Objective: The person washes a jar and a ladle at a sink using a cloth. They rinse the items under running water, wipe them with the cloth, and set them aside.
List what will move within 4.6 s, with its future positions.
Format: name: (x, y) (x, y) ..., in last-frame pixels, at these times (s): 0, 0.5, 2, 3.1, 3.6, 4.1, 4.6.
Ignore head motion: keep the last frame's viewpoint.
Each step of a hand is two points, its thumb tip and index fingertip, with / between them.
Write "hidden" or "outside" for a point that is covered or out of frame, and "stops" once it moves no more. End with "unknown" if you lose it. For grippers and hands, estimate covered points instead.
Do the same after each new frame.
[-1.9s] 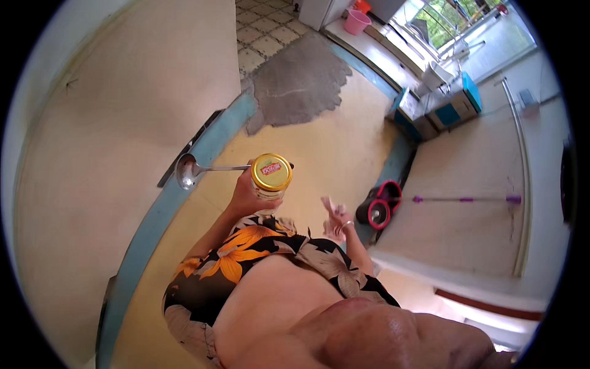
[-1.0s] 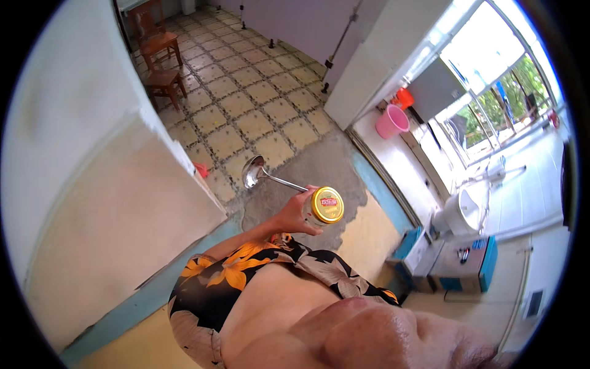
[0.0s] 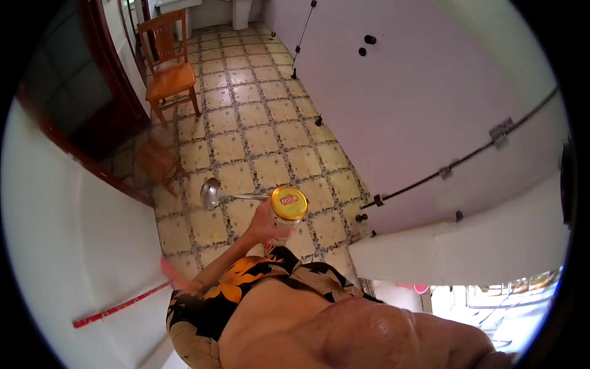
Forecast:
clear glass jar: (286, 218) (252, 52) outside outside outside stops
gold jar lid: (289, 203) (247, 70) outside outside outside outside outside
steel ladle with black handle: (235, 196) (222, 48) outside outside outside stops
left hand: (295, 230)/(291, 199) (261, 53)/(252, 48) outside outside outside stops
right hand: (318, 262)/(322, 265) (294, 98)/(301, 105) outside outside outside outside outside

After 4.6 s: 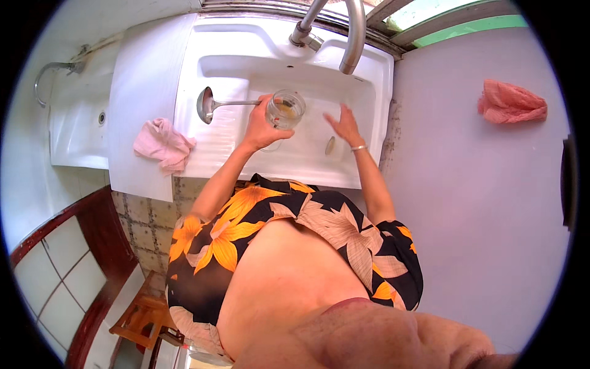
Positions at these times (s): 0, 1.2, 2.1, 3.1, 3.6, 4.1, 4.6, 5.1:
clear glass jar: (285, 110) (332, 108) (318, 97) (304, 115) (298, 141) (313, 141) (299, 119) (287, 116)
steel ladle with black handle: (230, 103) (282, 82) (328, 127) stops
left hand: (291, 129)/(282, 102) (330, 131)/(334, 98) (323, 112)/(313, 81) (312, 122)/(303, 90) (291, 121)/(295, 123) (287, 111)/(288, 113) (304, 134)/(299, 106) (288, 133)/(284, 106)
right hand: (325, 116)/(343, 102) (337, 102)/(331, 108) (329, 138)/(339, 126) (290, 140)/(302, 117) (300, 164)/(314, 144) (313, 159)/(331, 142) (298, 138)/(301, 122) (295, 110)/(302, 107)

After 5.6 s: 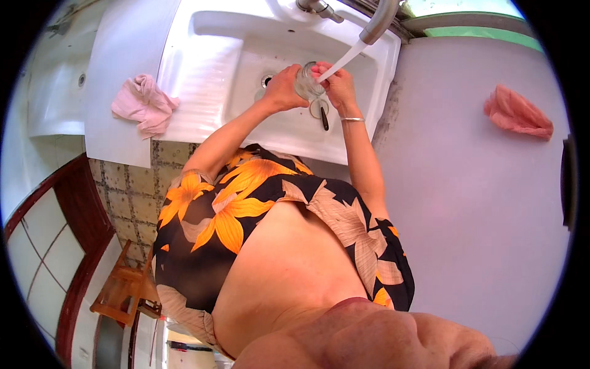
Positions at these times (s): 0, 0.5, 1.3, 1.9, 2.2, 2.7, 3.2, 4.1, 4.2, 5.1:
clear glass jar: (310, 83) (248, 75) outside (224, 7) outside outside outside outside outside (197, 56)
light pink cloth: (145, 105) (145, 105) (145, 105) (145, 105) (145, 105) (145, 105) (145, 105) (145, 105) (145, 105) (289, 89)
left hand: (306, 101)/(301, 72) (274, 79)/(281, 58) outside outside outside outside outside outside outside (218, 71)/(197, 38)
right hand: (322, 67)/(316, 66) (337, 58)/(324, 74) unknown

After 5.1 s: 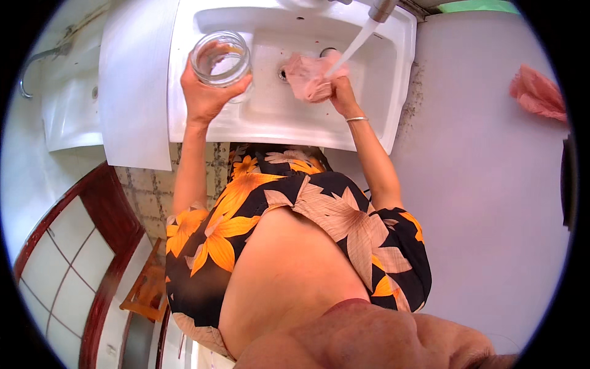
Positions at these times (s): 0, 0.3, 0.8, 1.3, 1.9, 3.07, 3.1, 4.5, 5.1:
clear glass jar: (223, 63) (279, 96) (293, 93) (295, 92) (311, 95) (312, 94) (311, 93) (307, 88) (291, 88)
light pink cloth: (313, 77) (309, 86) (324, 86) (400, 96) (374, 87) (322, 81) (322, 81) (310, 85) (300, 85)
left hand: (249, 76)/(219, 43) (298, 109)/(271, 78) (300, 108)/(289, 75) (297, 109)/(291, 78) (318, 109)/(312, 76) (316, 108)/(315, 77) (315, 107)/(313, 76) (302, 103)/(312, 78) (290, 105)/(294, 70)
right hand: (328, 80)/(322, 79) (323, 90)/(325, 86) (341, 94)/(345, 88) (433, 121)/(429, 96) (404, 110)/(396, 87) (324, 98)/(323, 83) (326, 100)/(323, 84) (312, 106)/(304, 87) (288, 102)/(286, 95)

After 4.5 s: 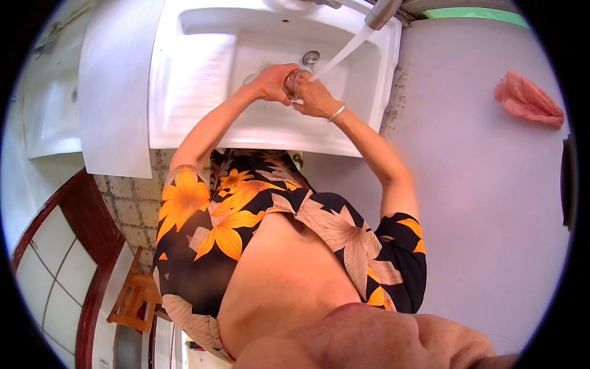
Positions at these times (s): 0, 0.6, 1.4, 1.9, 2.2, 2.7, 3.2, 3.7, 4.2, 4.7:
clear glass jar: (295, 86) (279, 84) (280, 79) (247, 67) (242, 67) (233, 60) (240, 59) (222, 52) (234, 56) (238, 62)
light pink cloth: (295, 86) (277, 86) (280, 79) (254, 70) (250, 70) (243, 71) (236, 60) (222, 58) (231, 65) (236, 70)
left hand: (290, 101)/(301, 75) (277, 103)/(283, 66) (265, 64)/(274, 72) (222, 57)/(237, 53) (222, 52)/(235, 49) (218, 44)/(227, 41) (226, 41)/(239, 38) (204, 40)/(222, 31) (221, 42)/(236, 41) (225, 44)/(237, 44)
right hand: (299, 105)/(292, 85) (275, 100)/(273, 92) (291, 88)/(293, 79) (263, 95)/(257, 81) (271, 89)/(246, 71) (243, 92)/(245, 70) (246, 102)/(229, 70) (226, 94)/(226, 64) (243, 83)/(241, 87) (241, 100)/(240, 92)

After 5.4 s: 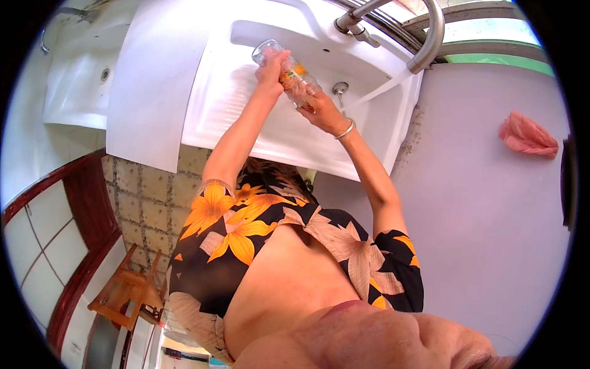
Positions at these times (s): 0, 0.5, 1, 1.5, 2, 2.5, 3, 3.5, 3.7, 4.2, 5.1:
clear glass jar: (287, 75) (280, 77) (281, 76) (269, 75) (279, 75) (266, 84) (259, 87) (259, 86) (258, 83) stops
steel ladle with black handle: (342, 103) (342, 103) (342, 103) (342, 103) (347, 110) (336, 119) (325, 132) (336, 117) (338, 121) (300, 132) (349, 125)
light pink cloth: (293, 83) (287, 91) (287, 92) (273, 78) (283, 80) (268, 88) (263, 91) (263, 90) (263, 87) stops
left hand: (285, 53)/(283, 53) (264, 62)/(284, 55) (270, 59)/(278, 59) (253, 56)/(266, 57) (263, 56)/(273, 57) (248, 66)/(259, 66) (240, 68)/(253, 67) (237, 70)/(251, 69) (237, 68)/(249, 66) stops
right hand: (297, 109)/(301, 98) (287, 122)/(287, 96) (292, 122)/(288, 99) (314, 131)/(311, 108) (345, 137)/(351, 132) (346, 142)/(349, 139) (339, 148)/(341, 147) (356, 156)/(354, 139) (359, 162)/(362, 146) (334, 181)/(325, 159) (366, 115)/(352, 105)

